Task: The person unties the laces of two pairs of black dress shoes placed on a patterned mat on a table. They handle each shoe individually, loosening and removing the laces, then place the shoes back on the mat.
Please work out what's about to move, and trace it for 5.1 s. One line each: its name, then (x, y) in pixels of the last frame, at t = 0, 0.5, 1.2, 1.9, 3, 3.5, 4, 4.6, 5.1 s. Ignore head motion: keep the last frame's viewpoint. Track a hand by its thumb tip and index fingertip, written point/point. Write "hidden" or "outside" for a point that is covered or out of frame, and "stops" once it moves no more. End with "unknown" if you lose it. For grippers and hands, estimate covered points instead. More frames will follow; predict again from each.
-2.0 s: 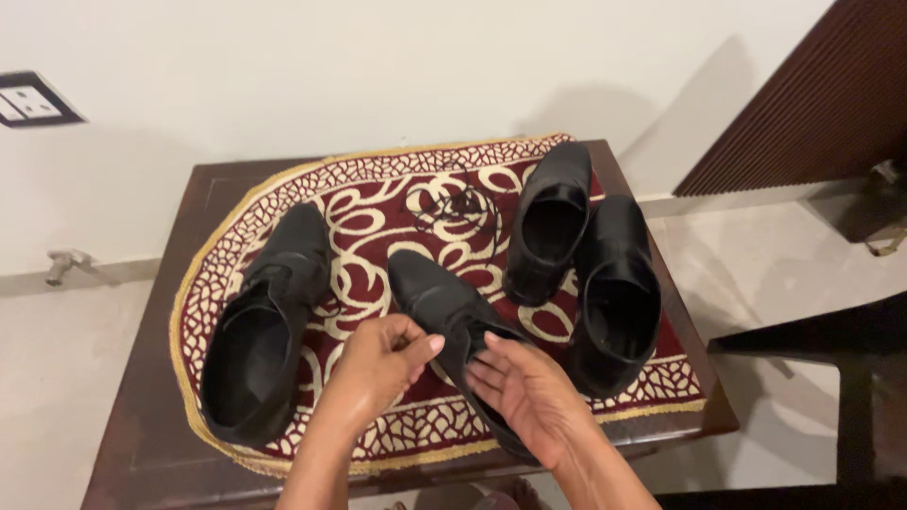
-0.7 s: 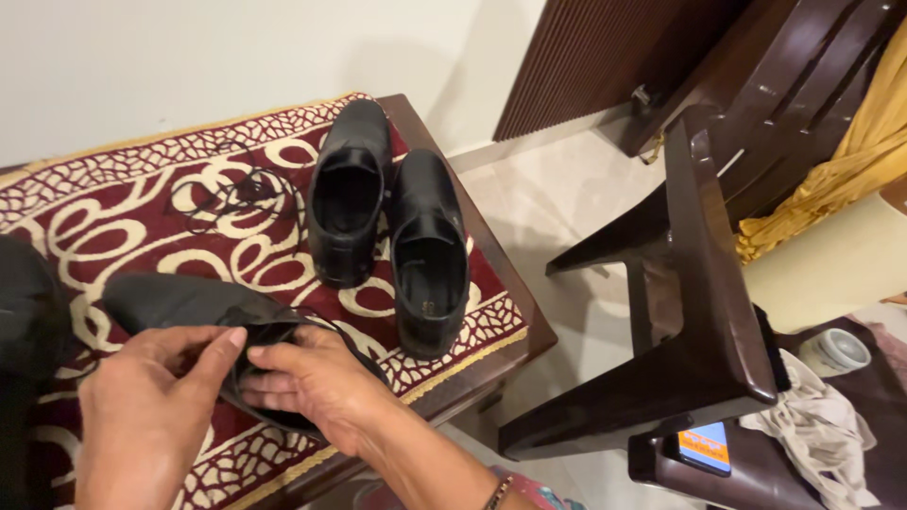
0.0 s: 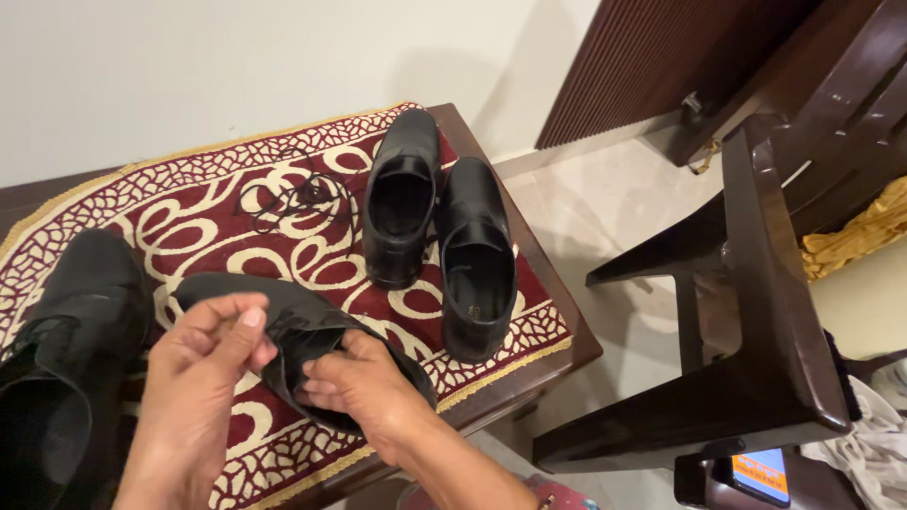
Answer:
black dress shoe: (300, 337) (294, 335) (278, 334) (295, 327) (316, 321) (312, 324) (305, 328) (295, 323) (293, 312)
black shoelace: (275, 323) (251, 325) (142, 296) (272, 321) (307, 329) (300, 329) (277, 324) stops
left hand: (257, 316)/(263, 306) (230, 333)/(222, 288) (81, 307)/(109, 278) (281, 355)/(271, 344) (303, 338)/(298, 325) (297, 338)/(298, 334) (270, 327)/(282, 317) (294, 355)/(264, 331) (286, 361)/(281, 362)
right hand: (311, 365)/(316, 349) (309, 361)/(315, 347) (309, 354)/(315, 340) (306, 369)/(298, 348) (319, 343)/(321, 340) (323, 354)/(322, 341) (319, 355)/(321, 343) (318, 346)/(320, 345) (292, 353)/(286, 321)

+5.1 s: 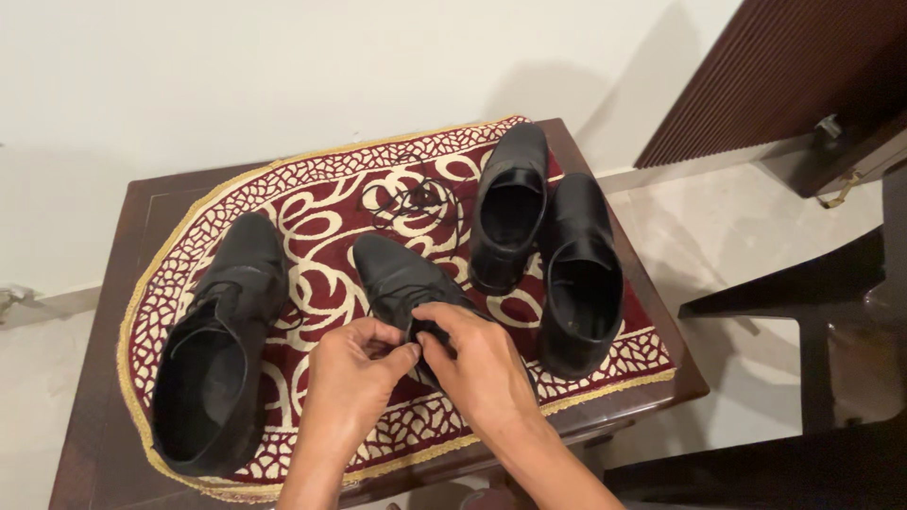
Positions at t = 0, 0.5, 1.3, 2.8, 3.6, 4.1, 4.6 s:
black dress shoe: (425, 305) (431, 318) stops
black shoelace: (411, 315) (433, 309) (454, 294) (408, 315) (407, 334) (402, 319) (412, 321)
left hand: (414, 348)/(408, 348) (417, 352)/(407, 349) (419, 348)/(405, 348) (404, 349)/(402, 308) (403, 331)/(393, 325) (399, 319)/(395, 303) (399, 319)/(396, 314)
right hand: (425, 341)/(422, 312) (450, 312)/(454, 312) (491, 280)/(491, 281) (437, 360)/(452, 326) (439, 364)/(440, 341) (442, 362)/(441, 341) (446, 357)/(448, 334)

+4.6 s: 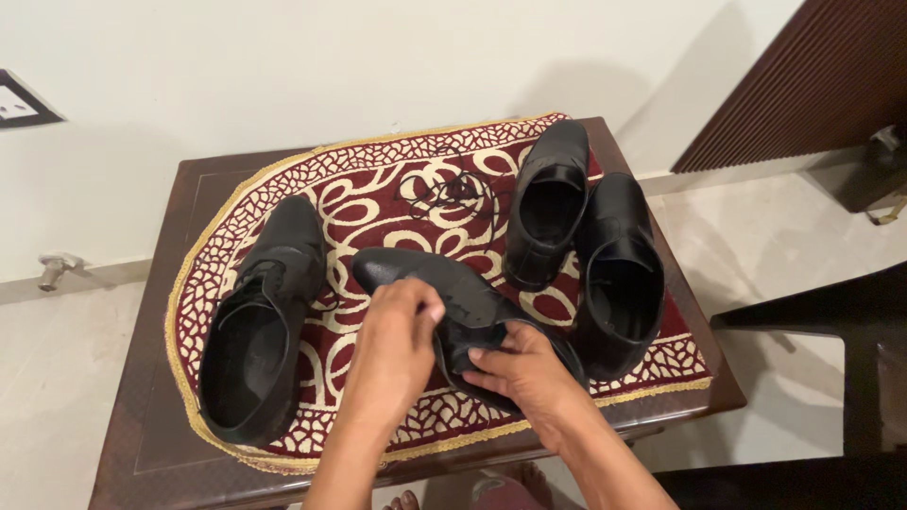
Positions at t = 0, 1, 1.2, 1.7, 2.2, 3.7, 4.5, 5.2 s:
black shoelace: (441, 312) (482, 327) (500, 330) (447, 324) (466, 356) (415, 291) (455, 326) (462, 334)
left hand: (432, 309)/(429, 304) (496, 329)/(481, 308) (512, 339)/(504, 330) (419, 316)/(432, 391) (424, 313)/(413, 289) (396, 285)/(370, 226) (441, 318)/(431, 320) (452, 332)/(443, 322)
right hand: (475, 349)/(477, 327) (474, 363)/(463, 353) (478, 355)/(467, 349) (468, 353)/(464, 334) (472, 352)/(475, 336) (476, 352)/(479, 334) (472, 354)/(472, 338) (471, 354)/(469, 341)

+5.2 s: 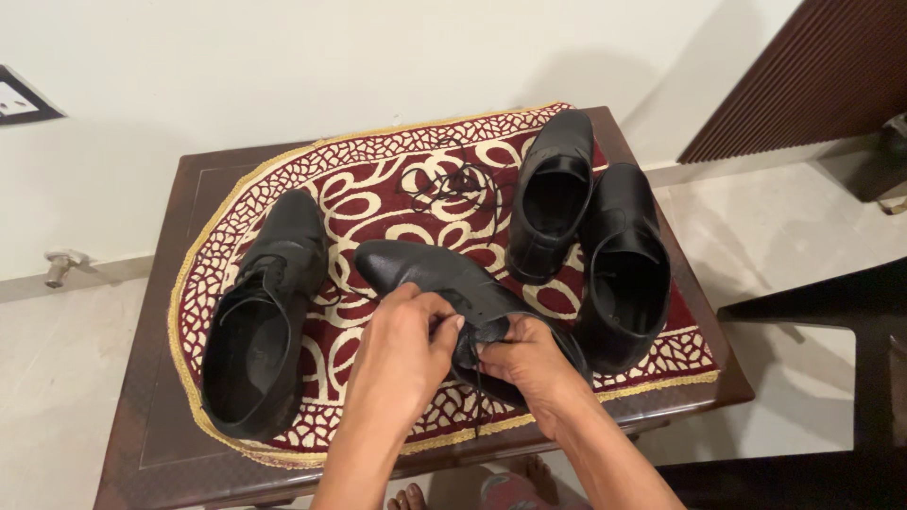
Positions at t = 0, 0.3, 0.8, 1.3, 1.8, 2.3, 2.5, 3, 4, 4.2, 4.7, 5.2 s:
black shoelace: (465, 326) (454, 320) (338, 307) (381, 303) (432, 311) (445, 302) (477, 335) (444, 308) (384, 289) (391, 310) (447, 309) (451, 298)
left hand: (454, 324)/(445, 314) (450, 320)/(443, 302) (204, 286)/(175, 193) (329, 288)/(329, 240) (393, 310)/(399, 281) (438, 302)/(428, 295) (477, 343)/(476, 356) (434, 307)/(421, 309) (352, 266)/(362, 280) (378, 323)/(369, 324) (442, 319)/(438, 313) (452, 293)/(441, 299)

